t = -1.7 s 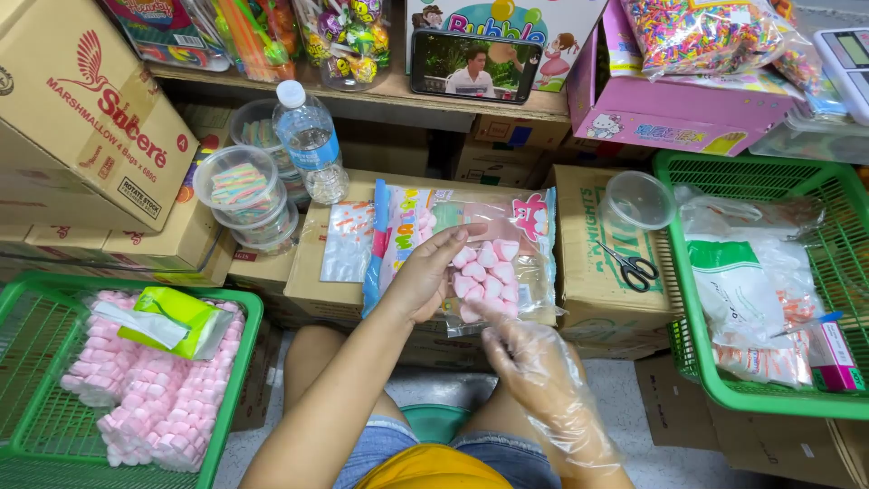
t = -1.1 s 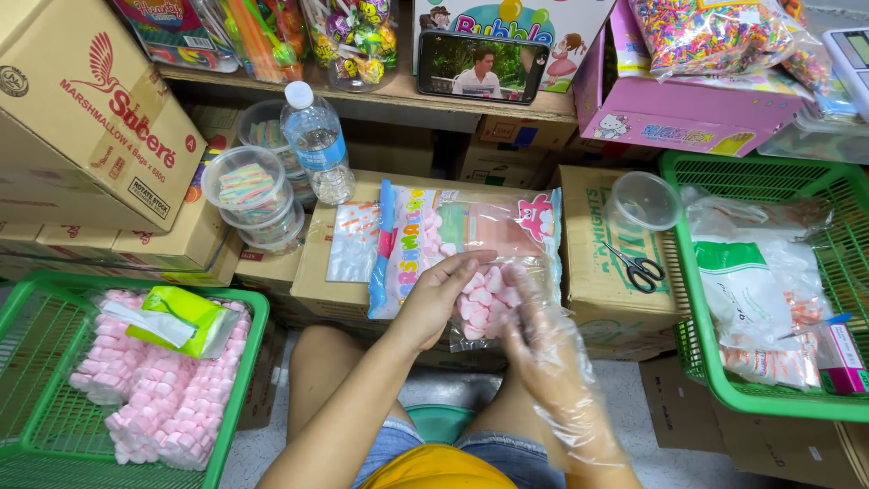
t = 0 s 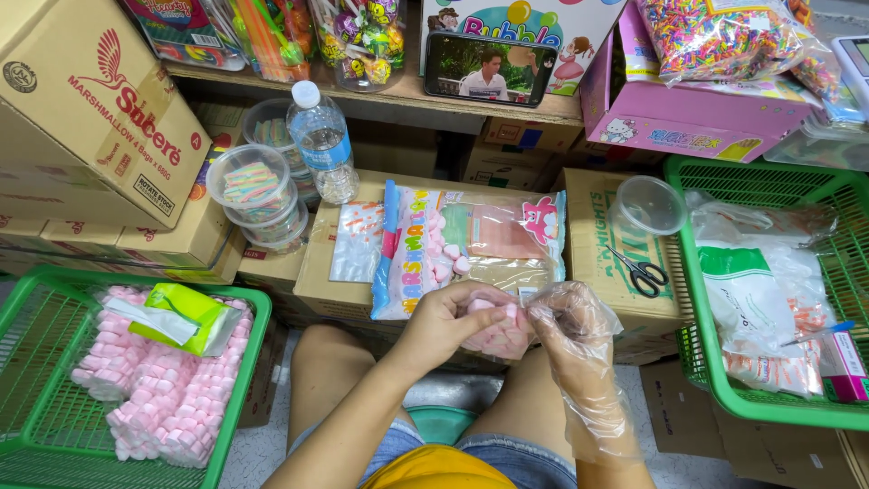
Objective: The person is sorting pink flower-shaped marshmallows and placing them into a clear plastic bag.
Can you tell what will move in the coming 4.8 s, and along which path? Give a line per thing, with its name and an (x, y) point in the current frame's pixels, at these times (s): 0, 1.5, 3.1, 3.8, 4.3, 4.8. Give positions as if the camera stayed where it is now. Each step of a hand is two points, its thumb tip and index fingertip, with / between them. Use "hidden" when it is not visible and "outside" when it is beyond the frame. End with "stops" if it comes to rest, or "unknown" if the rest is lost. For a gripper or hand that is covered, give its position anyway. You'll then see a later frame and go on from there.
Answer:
small clear bag filled with pink marshmallows: (500, 327) (482, 333) outside (121, 376) hidden hidden
left hand: (507, 311)/(509, 292) (469, 323)/(469, 320) outside (110, 386)/(117, 382) (156, 311)/(154, 293) (374, 289)/(377, 278)
right hand: (531, 304)/(533, 310) (508, 321)/(511, 331) (576, 257)/(572, 258) unknown

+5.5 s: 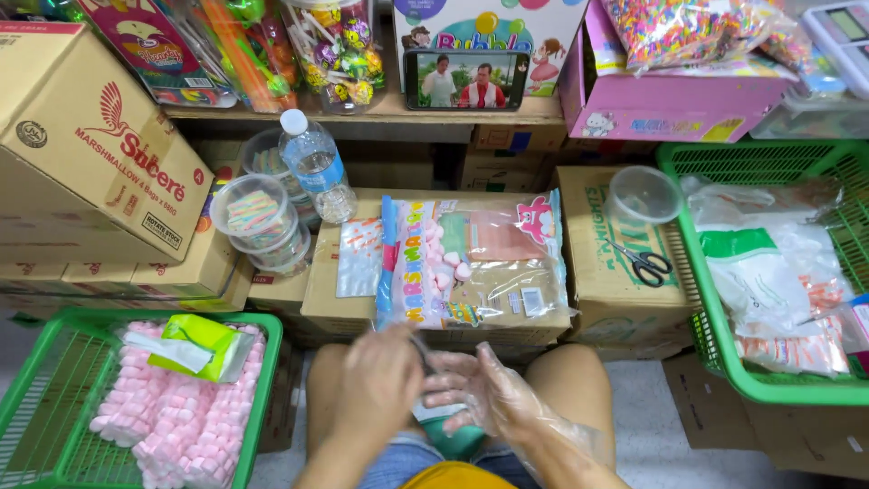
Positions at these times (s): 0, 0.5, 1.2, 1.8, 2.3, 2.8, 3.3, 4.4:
small clear plastic bag: (434, 387) (446, 392) (461, 389) (459, 416) (460, 413) (454, 411) (456, 408) (419, 298)
left hand: (412, 363)/(413, 360) (420, 346)/(426, 316) (454, 362)/(461, 365) (469, 399)/(452, 394) (472, 410)/(445, 398) (446, 373)/(441, 378) (451, 381)/(440, 380) (392, 296)/(409, 286)
right hand: (484, 347)/(429, 361) (477, 385)/(453, 361) (488, 382)/(481, 348) (491, 404)/(472, 390) (487, 412)/(468, 402) (478, 403)/(472, 385) (483, 398)/(477, 391) (476, 249)/(476, 222)

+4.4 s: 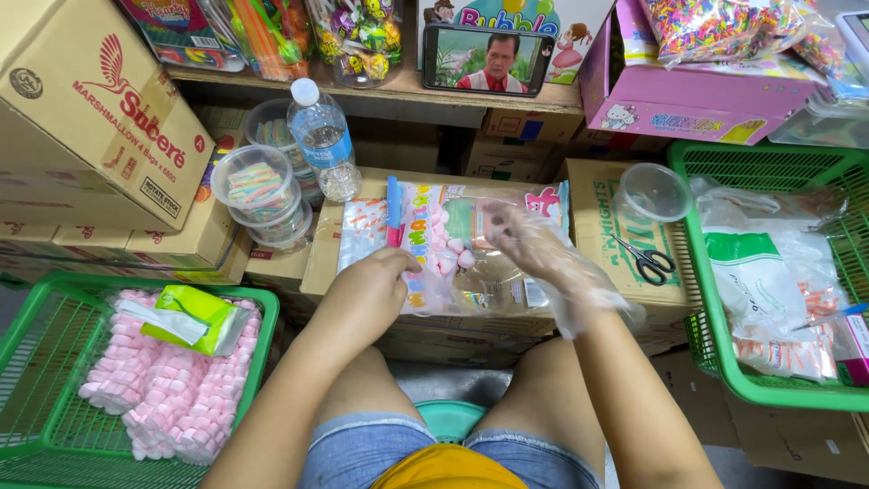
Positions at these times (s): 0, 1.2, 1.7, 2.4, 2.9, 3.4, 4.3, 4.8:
small clear plastic bag: (424, 283) (374, 194) (383, 192) (370, 194) (371, 195) (375, 196) stops
left hand: (397, 279)/(414, 271) (355, 223)/(357, 198) (388, 234)/(379, 188) (389, 238)/(371, 195) (387, 241)/(371, 197) stops
right hand: (484, 237)/(485, 210) (438, 254)/(433, 218) (427, 237)/(427, 217) (448, 256)/(452, 229) (469, 252)/(482, 239) (431, 283)/(434, 284) (433, 287)/(423, 264) (460, 266)/(459, 243)

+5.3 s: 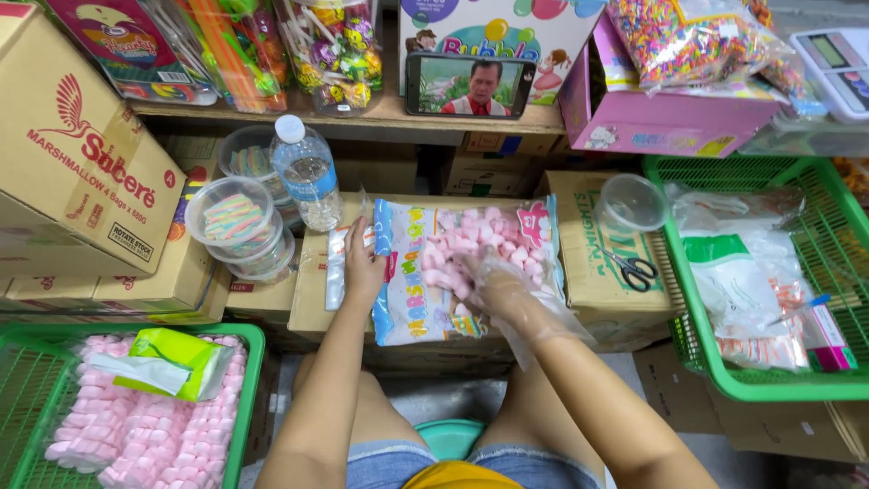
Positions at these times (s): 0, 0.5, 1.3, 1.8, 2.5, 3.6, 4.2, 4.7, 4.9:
small clear plastic bag: (363, 215) (361, 217) (430, 250) (450, 250) (461, 242) (478, 233) (492, 238) (485, 350) (497, 364)
handful of pink marshmallows: hidden hidden hidden (482, 258) (491, 263) (482, 231) (487, 233) (475, 351) (486, 360)
left hand: (380, 258)/(364, 219) (379, 257)/(362, 217) (416, 245)/(417, 247) (430, 250)/(445, 242) (442, 250)/(452, 225) (463, 251)/(462, 224) (490, 253)/(503, 218) (473, 347)/(480, 335) (490, 366)/(498, 345)
right hand: (453, 295)/(454, 265) (470, 300)/(487, 273) (459, 287)/(460, 266) (475, 280)/(474, 259) (500, 274)/(483, 256) (491, 224)/(480, 207) (480, 250)/(504, 232) (519, 346)/(496, 331) (537, 374)/(527, 366)

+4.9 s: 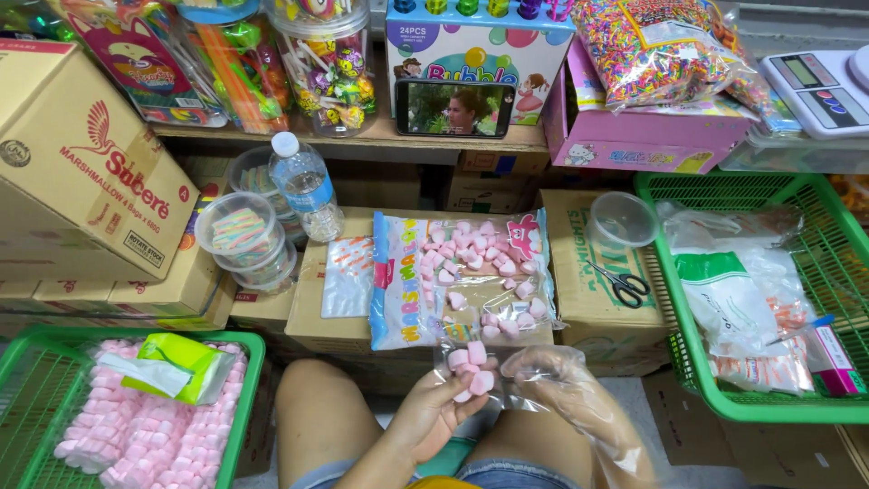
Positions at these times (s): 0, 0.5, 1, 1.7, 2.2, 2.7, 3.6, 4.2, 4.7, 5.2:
small clear plastic bag: (478, 372) (480, 365) (482, 379) (480, 383) (485, 388) (488, 391) (490, 392) (496, 393) (481, 377) (483, 375)
handful of pink marshmallows: (470, 369) (474, 359) (476, 377) (473, 382) (478, 388) (481, 390) (483, 391) (489, 391) (473, 374) (477, 375)
left hand: (472, 375)/(482, 356) (462, 360)/(476, 352) (469, 368)/(477, 356) (461, 357)/(471, 348) (470, 366)/(480, 355) (480, 383)/(481, 362) (478, 375)/(487, 363) (491, 387)/(494, 361) (475, 382)/(472, 339) (480, 380)/(480, 347)
right hand: (514, 381)/(505, 374) (531, 390)/(482, 382) (527, 391)/(497, 359) (509, 400)/(482, 385) (518, 408)/(483, 391) (530, 414)/(481, 382) (526, 421)/(488, 382) (548, 415)/(493, 391) (528, 387)/(498, 382) (507, 365)/(495, 353)

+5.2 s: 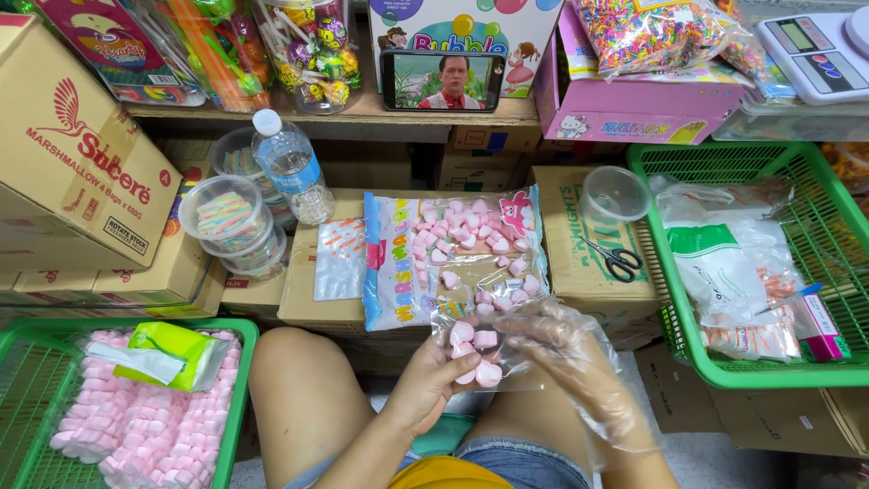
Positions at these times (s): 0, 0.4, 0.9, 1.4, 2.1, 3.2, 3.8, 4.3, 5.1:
small clear plastic bag: (481, 352) (469, 348) (462, 345) (396, 315) (375, 313) (420, 321) (424, 323) (433, 330) (438, 332)
handful of pink marshmallows: (474, 352) (461, 347) (456, 344) (389, 315) (368, 313) (411, 323) (416, 327) (425, 334) (433, 337)
left hand: (478, 356)/(476, 325) (464, 341)/(463, 314) (464, 341)/(457, 321) (396, 308)/(392, 287) (359, 299)/(370, 288) (409, 312)/(417, 297) (416, 316)/(416, 296) (426, 318)/(436, 309) (438, 326)/(440, 318)
right hand: (504, 340)/(492, 329) (485, 337)/(495, 341) (486, 339)/(480, 334) (510, 267)/(499, 257) (444, 285)/(443, 266) (468, 302)/(443, 285) (454, 299)/(446, 286) (444, 319)/(447, 300) (449, 315)/(463, 306)

